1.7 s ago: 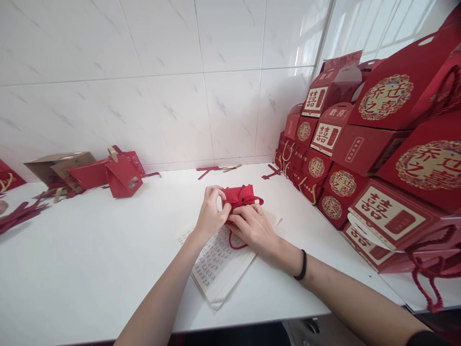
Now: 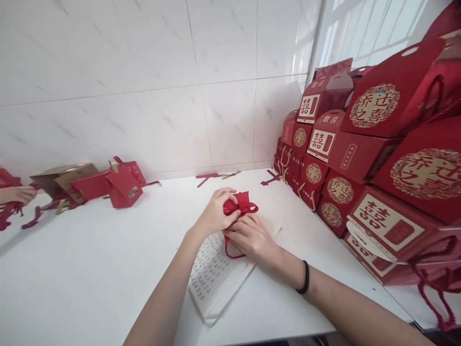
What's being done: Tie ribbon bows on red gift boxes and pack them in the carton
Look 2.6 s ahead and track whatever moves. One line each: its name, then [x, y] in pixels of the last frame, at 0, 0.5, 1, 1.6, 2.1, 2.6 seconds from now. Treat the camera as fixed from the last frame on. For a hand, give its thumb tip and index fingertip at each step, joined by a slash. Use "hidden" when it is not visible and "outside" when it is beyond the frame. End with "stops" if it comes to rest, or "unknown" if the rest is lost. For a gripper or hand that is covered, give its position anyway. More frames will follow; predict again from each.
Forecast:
left hand: [236, 210]/[236, 206] [238, 211]/[236, 213] [237, 212]/[237, 213] [238, 212]/[237, 214] [237, 213]/[236, 215] [226, 216]/[230, 209]
right hand: [229, 233]/[223, 234] [229, 235]/[222, 239] [226, 241]/[219, 244] [251, 212]/[247, 200] [248, 207]/[254, 213] [248, 203]/[254, 214]

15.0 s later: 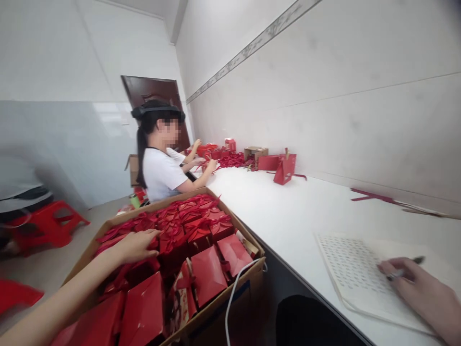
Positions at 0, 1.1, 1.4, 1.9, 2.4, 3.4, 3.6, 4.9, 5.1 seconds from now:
clear pen with black grip: [406, 268] outside outside outside outside outside outside outside outside
left hand: [156, 253]/[163, 233] [389, 229]/[389, 234] [388, 238]/[389, 243] [390, 243]/[393, 248] [389, 242]/[394, 249] [390, 242]/[393, 247] [389, 243]/[390, 248] [337, 206]/[398, 230] [375, 182]/[422, 212]
right hand: [380, 265]/[383, 270] [438, 243]/[446, 258] [399, 247]/[404, 258] [370, 270]/[392, 291] [372, 278]/[393, 297] [380, 275]/[405, 296] [409, 267]/[440, 296] [436, 262]/[432, 283] [439, 262]/[435, 283]

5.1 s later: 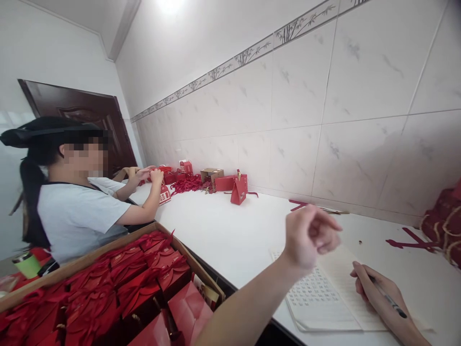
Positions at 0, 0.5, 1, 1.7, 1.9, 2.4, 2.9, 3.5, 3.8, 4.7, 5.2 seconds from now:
clear pen with black grip: [384, 293] [371, 290] [355, 281] [346, 276] [348, 275] [365, 288] hidden hidden hidden hidden hidden
red window gift box with gold loop: [239, 190] [239, 190] [239, 190] [289, 179] [314, 174] [344, 253] [364, 269] [355, 280] [350, 282] [354, 287] [355, 288]
left hand: [301, 212]/[332, 233] [236, 225]/[233, 217] [239, 199]/[228, 196] unknown
right hand: [350, 260]/[352, 277] [344, 257]/[347, 277] [335, 249]/[336, 268] [336, 248]/[333, 255] [342, 255]/[338, 244] [408, 249]/[385, 239] [410, 248]/[412, 261] [378, 257]/[382, 253] [373, 256]/[379, 258] stops

